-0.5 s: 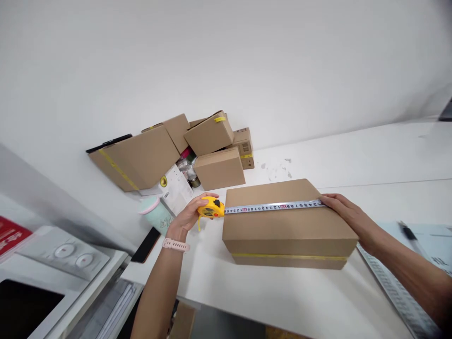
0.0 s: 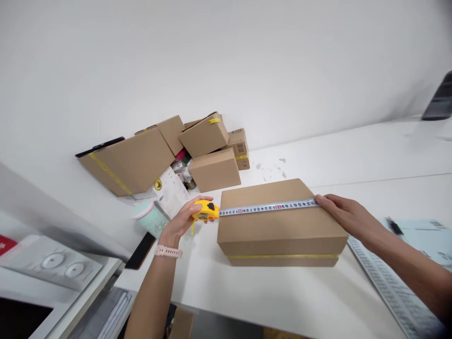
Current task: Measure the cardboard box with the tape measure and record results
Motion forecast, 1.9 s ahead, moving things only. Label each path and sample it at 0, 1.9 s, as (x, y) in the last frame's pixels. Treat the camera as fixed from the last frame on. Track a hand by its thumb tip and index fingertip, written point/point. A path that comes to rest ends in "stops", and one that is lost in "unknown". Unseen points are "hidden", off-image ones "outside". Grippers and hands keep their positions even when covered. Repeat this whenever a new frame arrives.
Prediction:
yellow tape measure: (206, 211) (204, 298)
left hand: (205, 206)/(214, 201) (198, 299)/(198, 265)
right hand: (314, 195)/(314, 209) (336, 196)/(316, 197)

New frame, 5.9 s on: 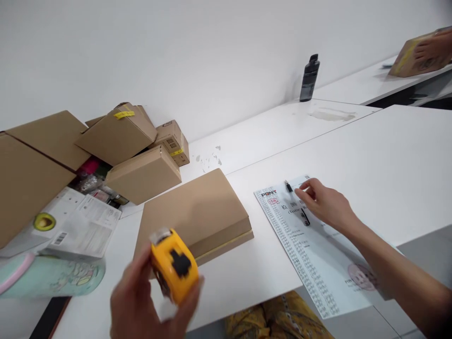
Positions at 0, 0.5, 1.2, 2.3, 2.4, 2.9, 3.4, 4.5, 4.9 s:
yellow tape measure: (204, 257) (164, 221) stops
black and clear pen: (297, 203) (297, 194) (310, 179) (310, 187) stops
right hand: (299, 194)/(303, 198) (295, 182)/(286, 182) (275, 186)/(283, 196) (277, 194)/(288, 200) (277, 194)/(289, 200) (278, 196)/(289, 200) stops

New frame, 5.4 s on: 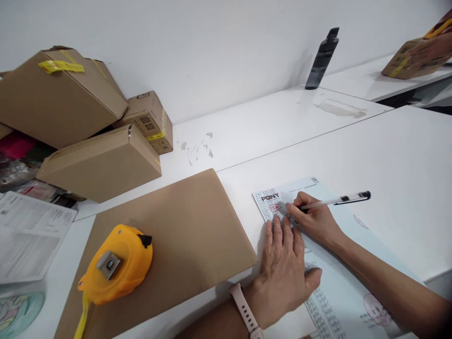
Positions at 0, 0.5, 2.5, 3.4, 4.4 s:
yellow tape measure: (117, 264) (117, 264) (135, 245) outside (64, 265)
black and clear pen: (332, 201) (332, 201) (303, 215) stops
left hand: (324, 268)/(296, 227) (324, 268)/(297, 226) (153, 252)/(131, 226) outside (19, 278)/(56, 254)
right hand: (286, 205)/(298, 212) (287, 205)/(299, 211) (309, 193)/(296, 186) outside (208, 207)/(216, 204)

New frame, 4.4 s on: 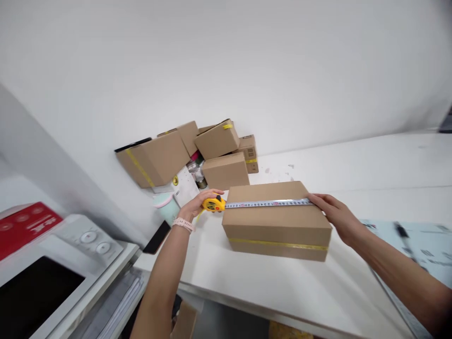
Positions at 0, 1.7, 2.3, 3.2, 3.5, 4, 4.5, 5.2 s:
yellow tape measure: (215, 204) (297, 282) (295, 267) (219, 279) (202, 267) (209, 238) (231, 208) (315, 244)
flat cardboard box with yellow tape: (275, 219) (275, 219) (275, 219) (275, 219) (275, 219) (296, 199) (295, 197) (289, 189)
left hand: (220, 194)/(223, 194) (290, 260)/(299, 247) (284, 232)/(293, 226) (227, 266)/(212, 240) (193, 253)/(200, 239) (197, 223)/(211, 212) (225, 190)/(236, 188) (324, 218)/(317, 211)
right hand: (306, 193)/(308, 199) (262, 184)/(274, 189) (262, 182)/(276, 188) (287, 157)/(278, 164) (322, 179)/(311, 181) (328, 182)/(325, 173) (324, 153)/(317, 172) (299, 147)/(302, 163)

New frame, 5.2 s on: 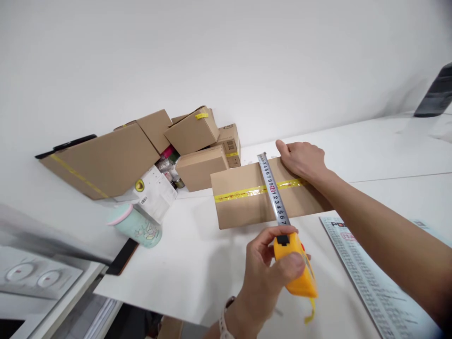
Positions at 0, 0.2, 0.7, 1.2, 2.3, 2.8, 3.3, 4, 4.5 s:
yellow tape measure: (295, 265) (300, 268) (296, 258) (291, 263) hidden outside (251, 254) (230, 202) (230, 202)
flat cardboard box with yellow tape: (268, 192) (269, 190) (268, 188) (268, 186) (261, 219) (260, 214) stops
black and clear pen: (384, 238) (384, 238) (384, 238) (384, 238) (384, 238) (384, 238) (384, 238) outside (442, 247)
right hand: (278, 142)/(282, 161) (264, 149)/(281, 161) (259, 156)/(280, 162) (261, 156)/(282, 162) (316, 223)/(308, 217) (447, 310)/(418, 304) (392, 234)/(406, 240) (413, 220)/(405, 232) (362, 232)/(372, 239)

